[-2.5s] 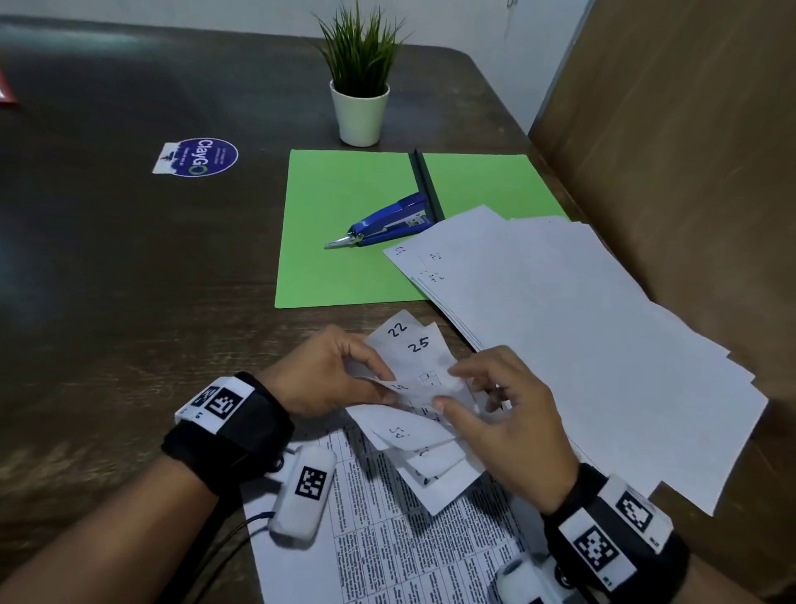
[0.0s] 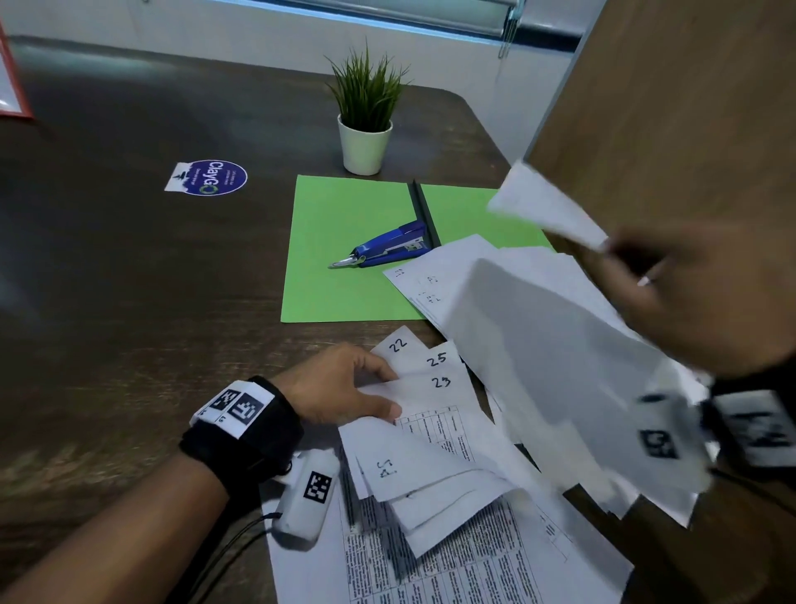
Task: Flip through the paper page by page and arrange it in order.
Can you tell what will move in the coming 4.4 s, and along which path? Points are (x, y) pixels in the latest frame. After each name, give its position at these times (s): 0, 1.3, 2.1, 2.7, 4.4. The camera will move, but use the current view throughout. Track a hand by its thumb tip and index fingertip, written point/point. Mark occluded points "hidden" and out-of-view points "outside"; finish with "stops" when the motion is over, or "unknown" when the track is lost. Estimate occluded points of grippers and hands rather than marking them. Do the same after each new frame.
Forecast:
white printed sheet numbered 18: (572, 227) (584, 369) stops
white printed sheet numbered 19: hidden (414, 364) (419, 387) (412, 379) (661, 274)
white printed sheet numbered 21: (442, 554) (430, 505) (431, 538) (415, 536) (445, 520)
left hand: (402, 411)/(402, 393) (404, 369)/(366, 401) (398, 413)/(402, 398) (400, 407)/(407, 373) (408, 373)/(356, 397)
right hand: (605, 269)/(620, 291) (479, 399)/(497, 415) (468, 402)/(478, 399) (437, 405)/(449, 410) (669, 242)/(668, 250)

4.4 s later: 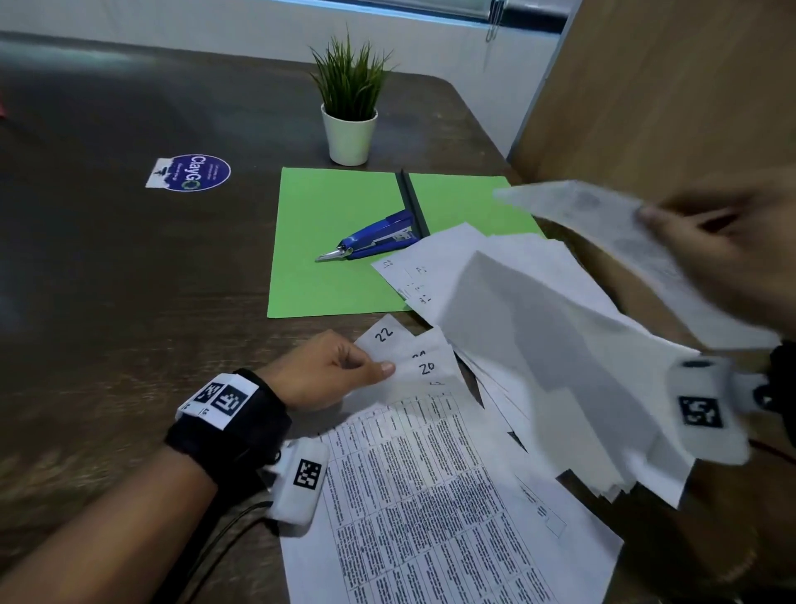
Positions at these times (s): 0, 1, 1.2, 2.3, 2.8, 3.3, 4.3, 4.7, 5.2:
white printed sheet numbered 19: (647, 255) (564, 354) stops
white printed sheet numbered 20: (427, 371) (426, 390) (427, 395) (445, 373) (439, 456) (448, 349) hidden hidden hidden
white printed sheet numbered 21: (435, 511) (406, 519) (407, 518) (424, 495) (426, 507) (425, 480) (412, 497) (418, 506) (418, 508)
left hand: (396, 365)/(344, 391) (389, 391)/(383, 394) (388, 395)/(385, 392) (392, 363)/(344, 383) (392, 361)/(344, 380) (389, 358)/(336, 380) (392, 408)/(372, 388) (388, 390)/(387, 377) (391, 389)/(379, 389)
right hand: (654, 222)/(654, 231) (455, 399)/(465, 402) (453, 408)/(462, 421) (492, 390)/(487, 418) (479, 407)/(499, 432) (478, 394)/(527, 426) (440, 445)/(446, 393) (447, 425)/(446, 416) (472, 399)/(453, 377)

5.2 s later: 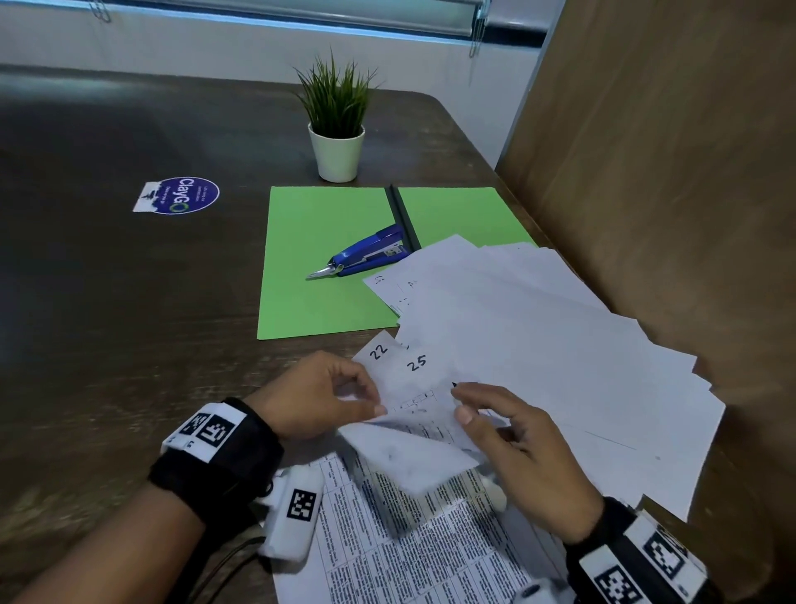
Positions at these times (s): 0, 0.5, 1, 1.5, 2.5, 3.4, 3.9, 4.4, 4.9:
white printed sheet numbered 20: hidden hidden hidden (431, 407) (431, 409) (460, 426) (538, 428) (550, 459) (603, 248)
white printed sheet numbered 21: (417, 536) (418, 545) (416, 561) (412, 538) (416, 538) (424, 550) (418, 538) (413, 543) (418, 525)
white printed sheet numbered 25: (418, 369) (418, 369) (393, 472) (410, 365) hidden hidden hidden hidden hidden
left hand: (385, 408)/(373, 409) (382, 403)/(385, 400) (378, 426)/(374, 414) (384, 380)/(394, 390) (375, 423)/(365, 375) (386, 419)/(388, 418) (384, 408)/(385, 414) (384, 410)/(384, 421) (386, 392)/(370, 421)
right hand: (468, 417)/(448, 394) (437, 461)/(442, 395) (437, 522)/(434, 487) (459, 411)/(469, 424) (459, 413)/(446, 381) (484, 396)/(488, 421) (563, 363)/(586, 387) (537, 378)/(541, 367) (618, 160)/(627, 168)

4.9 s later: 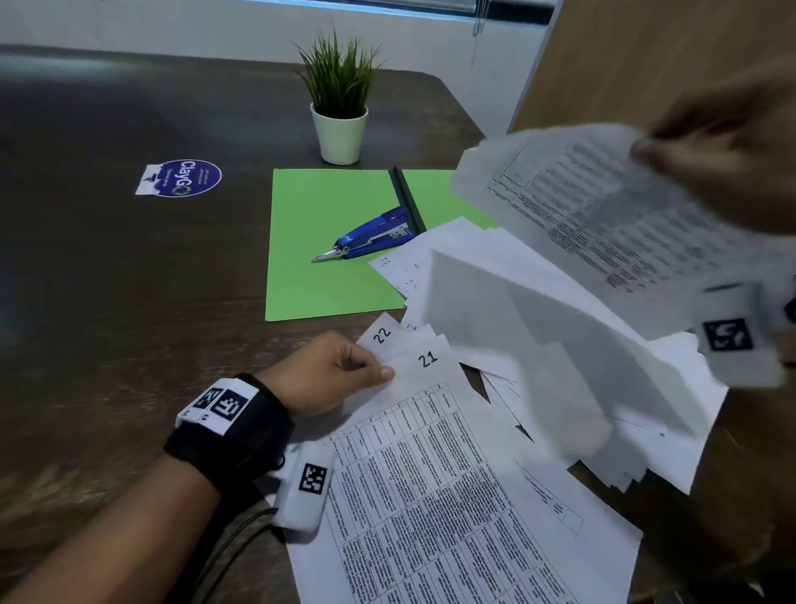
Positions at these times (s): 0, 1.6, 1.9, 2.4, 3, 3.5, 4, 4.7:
white printed sheet numbered 20: (616, 224) (567, 338) (567, 338) (567, 338) hidden hidden hidden hidden
white printed sheet numbered 21: (429, 498) (422, 485) (422, 486) (542, 393) (638, 279) (581, 339) (565, 337) (565, 337)
left hand: (396, 371)/(381, 399) (394, 354)/(344, 383) (390, 353)/(345, 376) (393, 392)/(392, 386) (391, 390)/(407, 331) (396, 388)/(408, 330) (380, 353)/(396, 342) (387, 337)/(342, 379)
right hand: (634, 133)/(643, 141) (464, 367)/(473, 389) (477, 381)/(489, 403) (583, 287)/(587, 296) (559, 284)/(557, 286) (486, 350)/(492, 360) (450, 403)/(444, 387) (477, 365)/(468, 397)

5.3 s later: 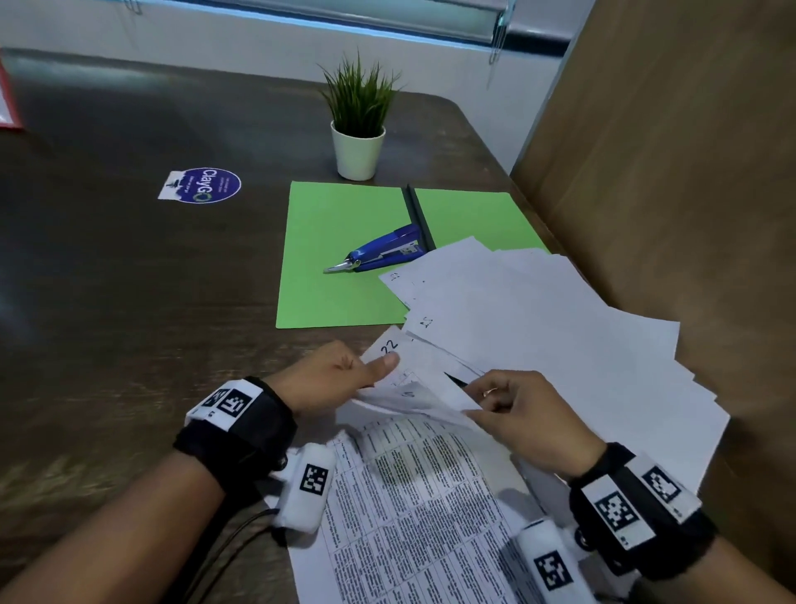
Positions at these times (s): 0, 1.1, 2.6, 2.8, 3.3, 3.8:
white printed sheet numbered 22: (410, 361) (566, 346) (571, 361) stops
white printed sheet numbered 24: (417, 511) (426, 488) (421, 526) (415, 527) (420, 516) (415, 501)
white printed sheet numbered 25: hidden hidden (419, 382) (421, 384) (423, 369) (416, 354)
left hand: (405, 358)/(346, 387) (384, 376)/(399, 377) (384, 406)/(373, 378) (384, 407)/(394, 384) (400, 375)/(409, 372) (397, 379)/(387, 407)
right hand: (459, 415)/(464, 410) (502, 357)/(512, 350) (457, 411)/(454, 403) (458, 413)/(452, 403) (457, 411)/(452, 385) (459, 408)/(465, 417)

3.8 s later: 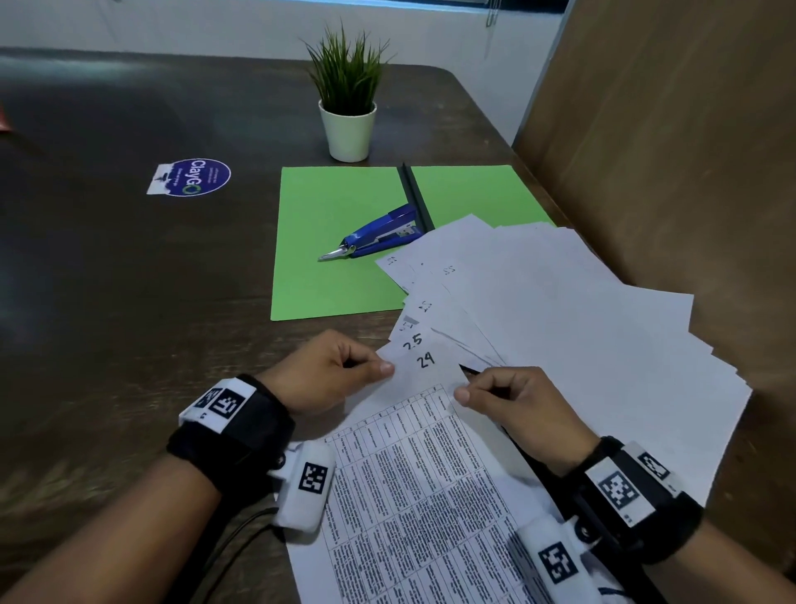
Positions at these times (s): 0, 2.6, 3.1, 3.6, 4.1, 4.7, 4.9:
white printed sheet numbered 23: hidden (639, 233) (566, 338) (566, 338) (566, 338) (566, 338) hidden
white printed sheet numbered 24: (417, 492) (428, 485) (428, 485) (428, 482) (505, 401) (556, 243) (586, 312)
left hand: (395, 367)/(384, 397) (394, 363)/(359, 392) (391, 358)/(346, 380) (390, 353)/(346, 384) (389, 371)/(376, 389) (378, 374)/(393, 373) (378, 376)/(393, 374)
right hand: (461, 394)/(467, 403) (576, 235)/(591, 243) (453, 304)/(469, 344) (477, 454)/(524, 470) (552, 326)/(558, 343) (582, 235)/(587, 246) (524, 327)/(534, 340)

